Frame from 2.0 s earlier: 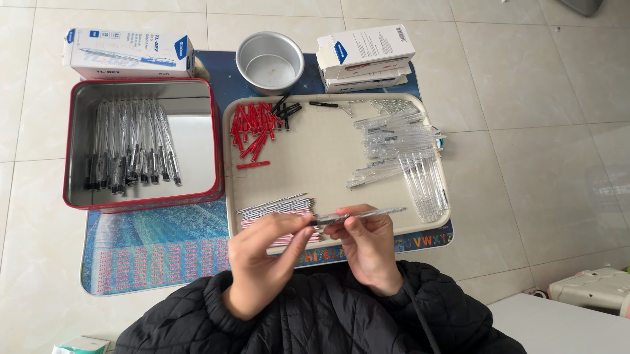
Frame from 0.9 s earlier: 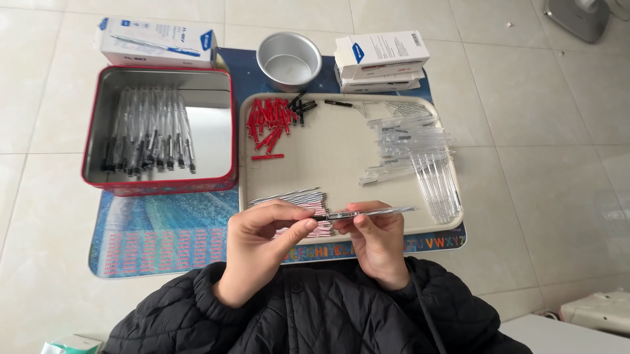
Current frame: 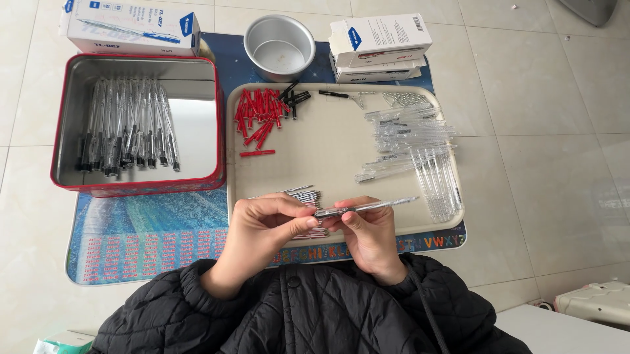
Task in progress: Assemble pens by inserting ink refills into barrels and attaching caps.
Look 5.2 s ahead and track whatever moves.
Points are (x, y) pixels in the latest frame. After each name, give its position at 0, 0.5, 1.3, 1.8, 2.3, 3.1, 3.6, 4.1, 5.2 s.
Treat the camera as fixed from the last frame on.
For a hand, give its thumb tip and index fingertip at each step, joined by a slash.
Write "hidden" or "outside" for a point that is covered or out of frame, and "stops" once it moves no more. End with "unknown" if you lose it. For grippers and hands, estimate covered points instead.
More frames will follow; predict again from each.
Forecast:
clear pen with black clicker: (364, 206) (364, 210) (363, 212) (363, 205) (362, 210) (355, 209) (357, 209) (356, 210) (352, 214)
left hand: (315, 220)/(313, 212) (316, 223)/(312, 212) (313, 222)/(318, 212) (296, 208)/(300, 209) (309, 218)/(306, 215) (301, 211)/(299, 209) (308, 215)/(308, 210) (309, 217)/(308, 212) (323, 231)/(313, 211)
right hand: (343, 214)/(337, 206) (345, 217)/(340, 207) (344, 219)/(338, 210) (351, 207)/(344, 200) (344, 213)/(339, 206) (349, 211)/(334, 202) (347, 208)/(332, 204) (360, 205)/(326, 203) (338, 212)/(330, 207)

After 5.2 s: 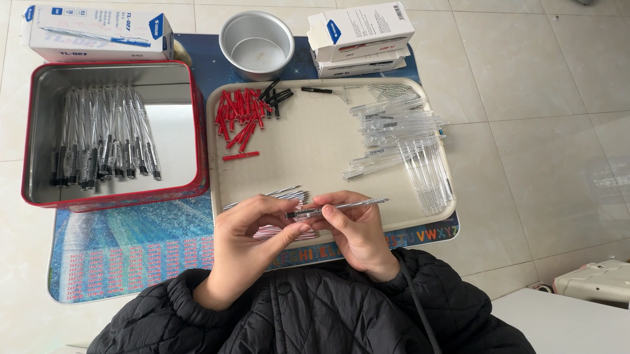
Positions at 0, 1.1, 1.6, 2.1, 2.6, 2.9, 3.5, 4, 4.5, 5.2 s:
clear pen with black clicker: (338, 208) (346, 200) (280, 184) (237, 178) (251, 172) (244, 177) (18, 135) hidden hidden hidden
clear pen barrel: hidden hidden hidden hidden hidden hidden hidden hidden (415, 178) (469, 173)
left hand: (308, 228)/(297, 209) (303, 224)/(295, 197) (242, 170)/(259, 175) (164, 139)/(250, 162) (188, 132)/(240, 167) (153, 138)/(227, 180) (35, 149)/(26, 137) (114, 177)/(112, 169) (208, 215)/(220, 213) (231, 217)/(231, 212)
right hand: (324, 208)/(315, 203) (336, 202)/(323, 191) (333, 220)/(304, 178) (294, 210)/(287, 197) (294, 209)/(290, 200) (292, 207)/(289, 199) (368, 195)/(359, 192) (394, 191)/(402, 190) (396, 196)/(403, 200) (486, 180)/(481, 174)

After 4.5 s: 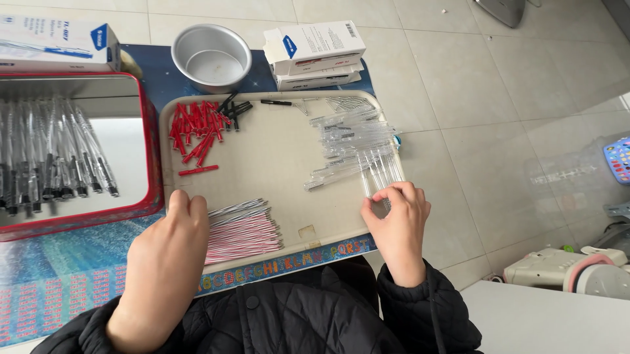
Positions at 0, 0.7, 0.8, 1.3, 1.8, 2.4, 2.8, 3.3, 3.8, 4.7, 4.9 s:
clear pen barrel: (384, 184) (432, 177) (410, 186) (380, 190) (341, 206) (357, 188) (348, 187) (357, 211) (346, 223) (347, 214) (346, 212)
black-striped ink refill: hidden (242, 204) (277, 220) (301, 223) (327, 211) (338, 212) (345, 212) (355, 212) (347, 224) (350, 215) (349, 213)
black pen clicker cap: hidden hidden hidden hidden hidden hidden hidden (272, 218) (258, 234) (273, 226) (288, 227)
left hand: (177, 233)/(191, 230) (204, 234)/(204, 228) (231, 247)/(230, 236) (250, 246)/(248, 242) (268, 246)/(275, 237) (235, 113)/(243, 111) (266, 116)/(265, 121) (259, 217)/(273, 221) (284, 234)/(284, 226) (262, 234)/(270, 229) (264, 244)/(279, 230)
right hand: (367, 201)/(374, 205) (447, 183)/(443, 177) (437, 184)/(429, 178) (408, 185)/(396, 178) (371, 200)/(358, 193) (372, 188)/(364, 181) (367, 191)/(358, 182) (360, 218)/(355, 206) (353, 225)/(349, 218) (355, 219)/(352, 208) (356, 216)/(353, 206)

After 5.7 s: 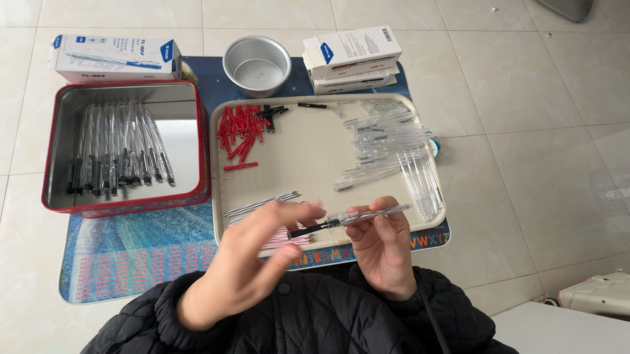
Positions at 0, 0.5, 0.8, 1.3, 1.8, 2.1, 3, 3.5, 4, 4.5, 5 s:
clear pen barrel: (368, 214) (363, 223) (362, 226) (355, 234) (356, 234) (355, 242) (96, 151) hidden hidden hidden hidden
black pen clicker cap: (308, 230) (327, 230) (325, 228) (312, 231) (327, 234) (325, 247) hidden hidden hidden hidden hidden
clear pen barrel: hidden hidden hidden hidden hidden hidden (415, 181) (431, 188) (447, 185) (353, 202) (355, 196)
black-striped ink refill: hidden hidden hidden hidden hidden hidden hidden hidden hidden (262, 201) (298, 210)
left hand: (293, 243)/(315, 207) (301, 226)/(321, 217) (301, 219)/(320, 215) (314, 230)/(320, 230) (310, 230)/(321, 228) (316, 240)/(318, 239) (87, 171)/(96, 161) (123, 160)/(113, 158) (245, 210)/(240, 207) (243, 209)/(236, 204) (250, 219)/(256, 226)
right hand: (377, 217)/(372, 208) (367, 227)/(362, 220) (360, 230)/(358, 223) (348, 234)/(344, 230) (347, 237)/(343, 232) (335, 248)/(331, 245) (410, 195)/(414, 197) (431, 193)/(433, 189) (459, 185)/(450, 179) (352, 201)/(342, 196) (362, 194)/(350, 192)

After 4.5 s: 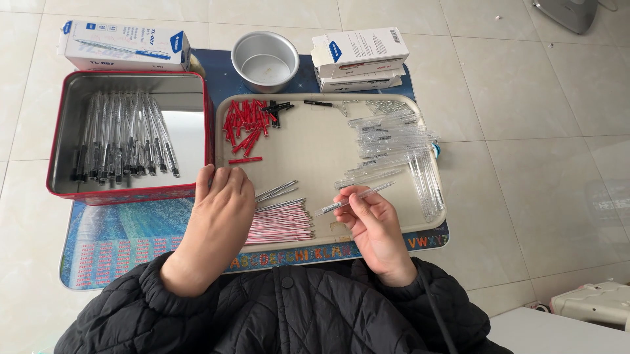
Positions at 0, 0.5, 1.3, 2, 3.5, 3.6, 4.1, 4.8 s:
clear pen barrel: (356, 198) (359, 193) (372, 192) (370, 197) (359, 201) (358, 203) (356, 210) (355, 211)
black-striped ink refill: (266, 194) (303, 202) hidden hidden hidden hidden (361, 208) (359, 209)
black pen clicker cap: hidden hidden hidden hidden (330, 207) (329, 210) (332, 221) (331, 222)
left hand: (247, 200)/(240, 195) (256, 210)/(261, 217) (328, 148)/(324, 128) (262, 112)/(264, 113) (318, 209)/(328, 197) (321, 218)/(328, 204) (319, 226)/(322, 211) (320, 229)/(322, 221)
right hand: (355, 197)/(345, 192) (366, 191)/(353, 188) (384, 191)/(375, 185) (373, 192)/(366, 192) (361, 198)/(354, 197) (358, 201)/(352, 201) (351, 207)/(350, 205) (347, 214)/(342, 213)

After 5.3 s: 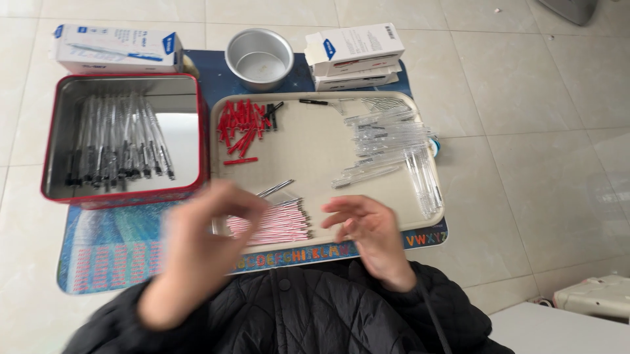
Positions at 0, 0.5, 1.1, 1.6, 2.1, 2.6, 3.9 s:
clear pen barrel: (223, 178) (106, 145) hidden hidden hidden hidden hidden
black pen clicker cap: (206, 196) (91, 169) hidden hidden hidden hidden hidden
clear pen barrel: hidden (419, 182) (423, 188) (397, 189) (345, 197) (358, 187) (367, 186)
black-striped ink refill: hidden (258, 199) (258, 199) (258, 199) (258, 196) (296, 203) (369, 187)
left hand: (254, 210)/(257, 210) (102, 160)/(88, 168) (132, 159)/(125, 167) (213, 212)/(219, 216) (211, 215)/(221, 210) (247, 221)/(243, 225) (268, 124)/(263, 112)
right hand: (347, 225)/(335, 204) (414, 194)/(419, 193) (428, 196)/(432, 195) (407, 196)/(403, 187) (347, 202)/(343, 196) (363, 191)/(357, 184) (376, 192)/(370, 180)

